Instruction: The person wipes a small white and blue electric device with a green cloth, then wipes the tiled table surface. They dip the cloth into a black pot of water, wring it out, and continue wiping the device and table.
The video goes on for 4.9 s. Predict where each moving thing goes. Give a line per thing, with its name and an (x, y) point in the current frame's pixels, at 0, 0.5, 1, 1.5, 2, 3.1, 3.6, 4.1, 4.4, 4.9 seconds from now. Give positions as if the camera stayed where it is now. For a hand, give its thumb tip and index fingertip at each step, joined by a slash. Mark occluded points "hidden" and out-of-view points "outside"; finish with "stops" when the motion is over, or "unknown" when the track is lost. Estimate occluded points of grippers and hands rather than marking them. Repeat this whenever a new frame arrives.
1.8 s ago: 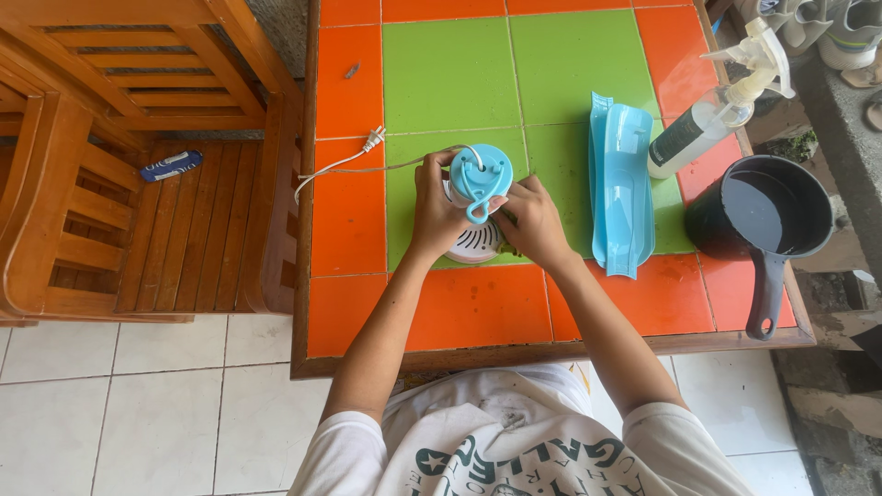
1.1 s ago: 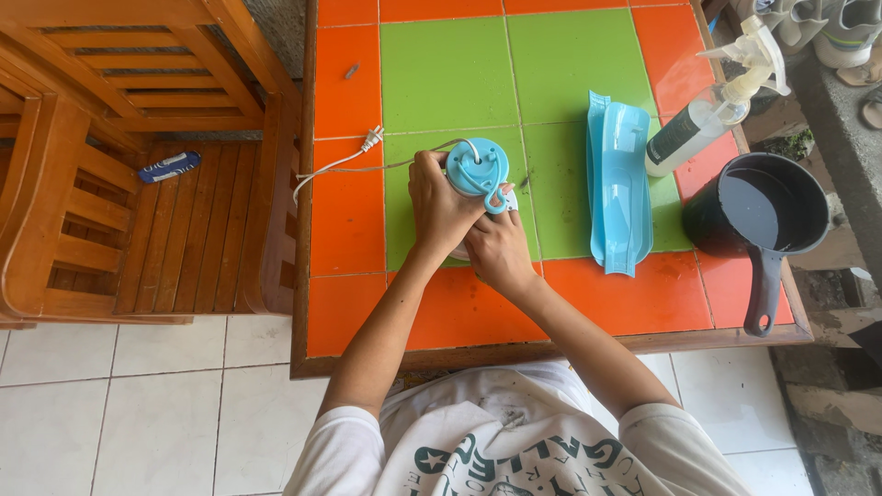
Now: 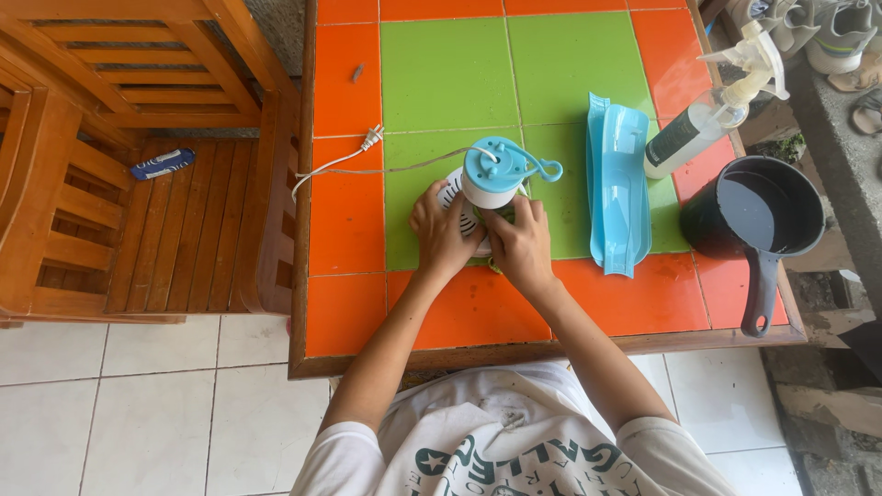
green cloth: (493, 262) (490, 246) (506, 258) (521, 227) (526, 234) (530, 221) (539, 243) (506, 233) (521, 217) (559, 184)
left hand: (482, 226)/(467, 191) (477, 228)/(463, 194) (487, 225)/(466, 198) (486, 228)/(466, 198) (486, 227)/(465, 196) (483, 224)/(468, 195) (488, 223)/(473, 193) (492, 216)/(477, 183) (497, 222)/(474, 180) (485, 201)/(481, 190)
right hand: (494, 224)/(481, 207) (501, 225)/(488, 209) (508, 216)/(500, 207) (498, 189)/(495, 175) (516, 196)/(506, 182) (534, 184)/(522, 179) (532, 217)/(520, 215) (489, 195)/(490, 174) (503, 165)/(508, 156) (579, 164)/(566, 156)

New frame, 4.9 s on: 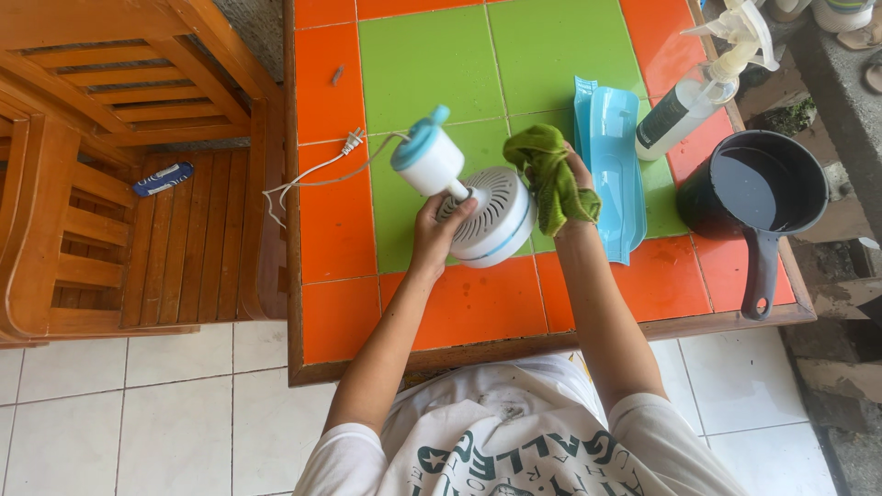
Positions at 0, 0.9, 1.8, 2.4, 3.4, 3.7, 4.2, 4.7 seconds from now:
white and blue electric fan motor: (469, 196) (438, 185) (479, 235) (481, 236) (482, 245) (482, 235) (485, 237) (487, 241)
green cloth: (549, 176) (481, 205) (495, 213) (507, 222) (483, 217) (509, 221) (483, 225) (485, 222)
left hand: (471, 202)/(468, 190) (453, 197)/(458, 188) (467, 222)/(483, 209) (472, 231)/(486, 216) (475, 229)/(483, 216) (479, 231)/(486, 227) (494, 245)/(488, 229) (490, 236)/(488, 227)
right hand: (567, 154)/(554, 147) (494, 211)/(486, 200) (498, 213)/(471, 204) (504, 216)/(485, 201) (491, 234)/(474, 223) (503, 222)/(491, 213) (493, 227)/(479, 212) (496, 223)/(482, 208)

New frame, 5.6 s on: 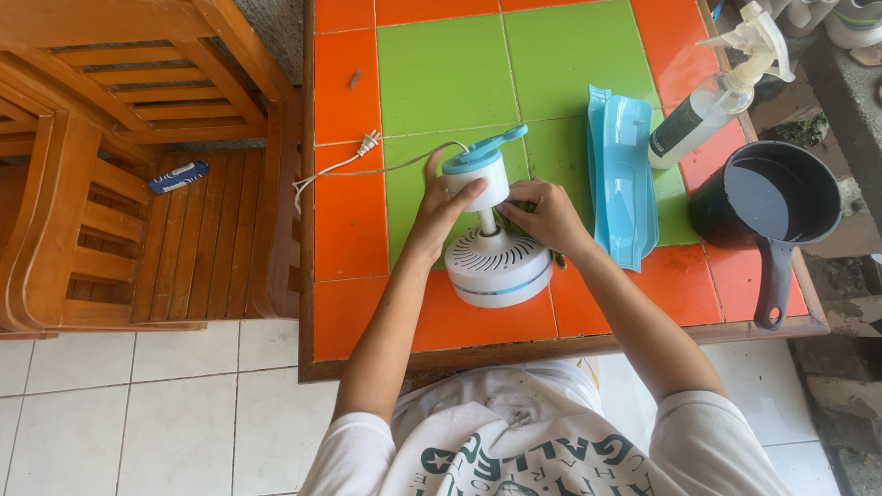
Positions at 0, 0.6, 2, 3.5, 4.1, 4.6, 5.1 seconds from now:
green cloth: (524, 211) (515, 220) (531, 199) (499, 217) (496, 215) (494, 213) (531, 234)
left hand: (476, 188)/(446, 155) (489, 167)/(470, 151) (477, 167)/(464, 155) (480, 166)/(463, 159) (478, 167)/(461, 159) (485, 168)/(469, 159) (493, 176)/(478, 161)
right hand: (504, 210)/(495, 200) (499, 211)/(496, 204) (528, 187)/(535, 180) (503, 223)/(482, 207) (502, 229)/(482, 211) (498, 250)/(471, 228) (512, 236)/(503, 209)

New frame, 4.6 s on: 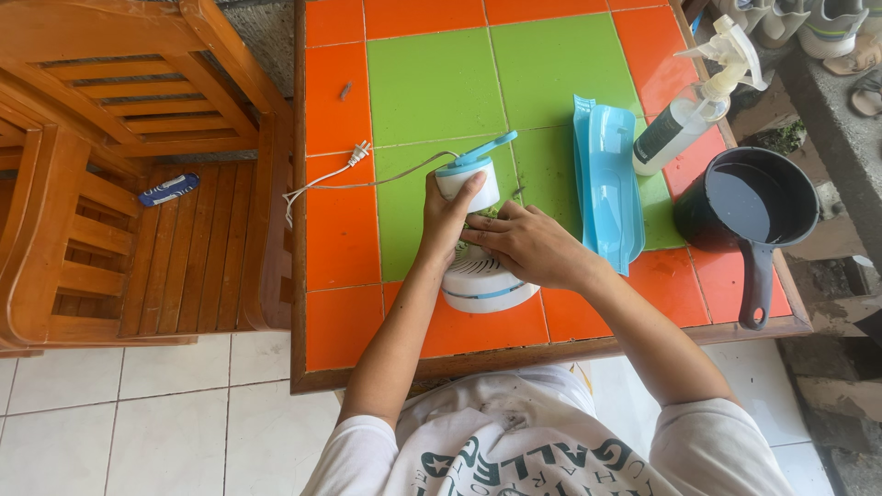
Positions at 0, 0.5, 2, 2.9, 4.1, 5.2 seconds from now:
white and blue electric fan motor: (480, 254) (486, 239) (452, 240) (454, 226) (462, 214) (455, 219)
green cloth: (485, 219) (522, 240) (494, 249) (486, 252) (502, 267) (478, 205)
left hand: (476, 176)/(459, 166) (484, 183)/(469, 168) (455, 190)/(445, 155) (473, 165)/(465, 148) (480, 139)/(457, 136) (463, 139)/(449, 134)
right hand: (490, 256)/(462, 235) (504, 242)/(494, 215) (469, 218)/(463, 215) (474, 204)/(464, 202) (475, 211)/(466, 197) (466, 213)/(466, 194)

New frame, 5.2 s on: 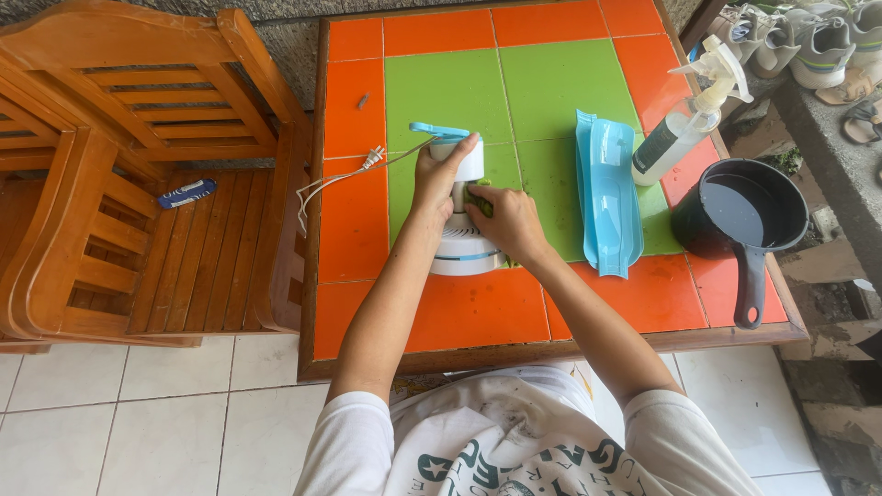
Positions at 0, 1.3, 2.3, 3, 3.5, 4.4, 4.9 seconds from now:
green cloth: (482, 201) (493, 205) (459, 203) (498, 223) (495, 224) (480, 198) (506, 224)
left hand: (471, 138)/(458, 136) (471, 144)/(458, 140) (470, 144)/(454, 138) (467, 146)/(450, 137) (469, 148)/(445, 136) (466, 146)/(436, 138) (464, 146)/(440, 130)
right hand: (471, 208)/(472, 191) (480, 201)/(466, 192) (466, 219)/(456, 211) (472, 190)/(464, 189) (469, 195)/(466, 192) (462, 196)/(478, 196) (460, 199)/(460, 199)

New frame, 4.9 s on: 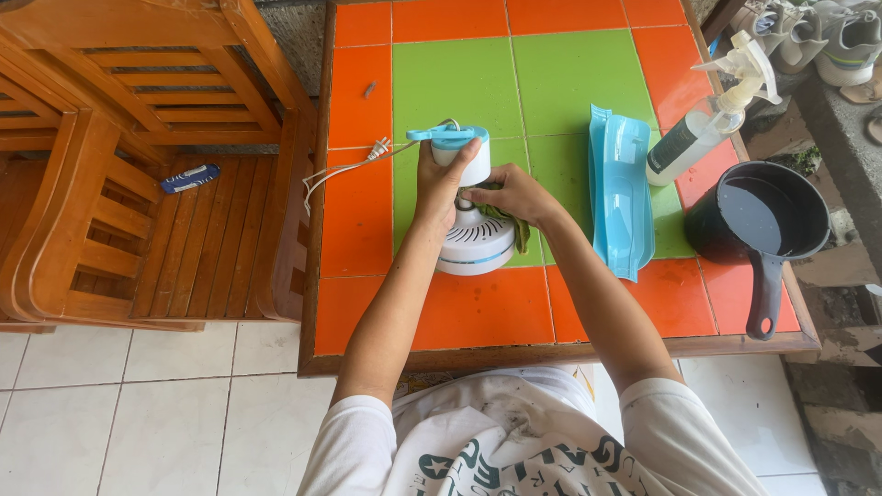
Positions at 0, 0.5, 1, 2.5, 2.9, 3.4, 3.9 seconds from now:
white and blue electric fan motor: (469, 212) (468, 208) (479, 193) (480, 194) (481, 193) (482, 195) (476, 201)
green cloth: (514, 225) (516, 218) (520, 199) (494, 171) (483, 178) (482, 184) (548, 185)
left hand: (473, 144)/(449, 125) (477, 138)/(455, 124) (481, 137)/(470, 113) (499, 135)/(483, 129) (496, 133)/(478, 130) (505, 134)/(482, 134) (509, 136)/(460, 127)
right hand: (467, 198)/(467, 197) (478, 191)/(473, 190) (492, 168)/(482, 173) (501, 184)/(486, 176) (494, 181)/(478, 175) (499, 186)/(483, 177) (501, 195)/(491, 187)

